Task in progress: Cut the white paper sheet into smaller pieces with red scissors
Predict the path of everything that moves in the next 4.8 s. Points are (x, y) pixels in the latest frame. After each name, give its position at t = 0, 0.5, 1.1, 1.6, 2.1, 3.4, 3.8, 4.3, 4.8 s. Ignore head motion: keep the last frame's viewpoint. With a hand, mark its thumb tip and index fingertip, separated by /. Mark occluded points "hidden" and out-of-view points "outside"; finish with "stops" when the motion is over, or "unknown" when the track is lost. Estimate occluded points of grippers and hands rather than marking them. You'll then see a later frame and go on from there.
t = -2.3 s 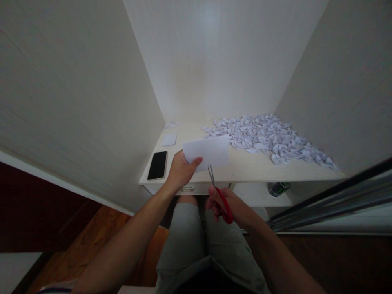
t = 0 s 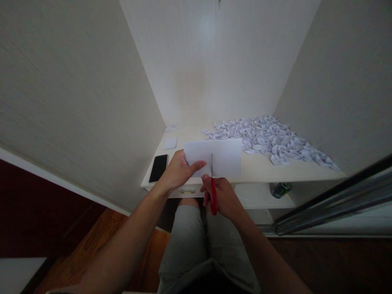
red-handled scissors: (213, 185) (213, 186) (216, 187) (216, 195) (226, 191) (215, 182) (213, 182) (211, 180) (209, 180)
right hand: (201, 172)/(201, 194) (200, 175)/(203, 199) (204, 177)/(204, 197) (201, 192)/(208, 205) (214, 181)/(217, 209) (202, 173)/(207, 189) (200, 172)/(206, 188) (200, 169)/(202, 185) (199, 170)/(200, 186)

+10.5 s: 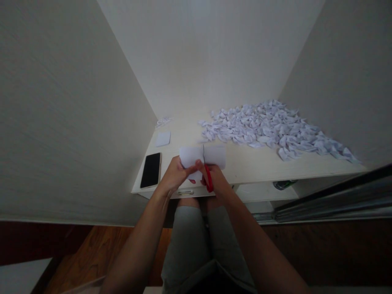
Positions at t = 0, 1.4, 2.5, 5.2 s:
white paper sheet: (201, 157) (194, 159) (185, 165) (210, 137)
left hand: (204, 164)/(199, 162) (198, 171)/(196, 166) (194, 174)/(192, 167) (212, 144)/(210, 139)

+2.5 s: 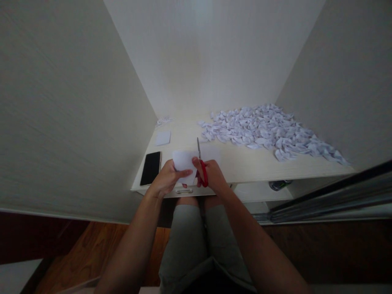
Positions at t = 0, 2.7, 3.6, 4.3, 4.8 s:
red-handled scissors: (202, 164) hidden (220, 152) (215, 152) (212, 151)
white paper sheet: (186, 163) (210, 137) (203, 149) (203, 153) (196, 153)
white paper half-sheet: (212, 157) (212, 157) (203, 153) (203, 154) (196, 157)
left hand: (195, 172)/(193, 166) (212, 144)/(210, 139) (208, 153)/(203, 144) (209, 155)/(205, 153) (200, 153)/(194, 146)

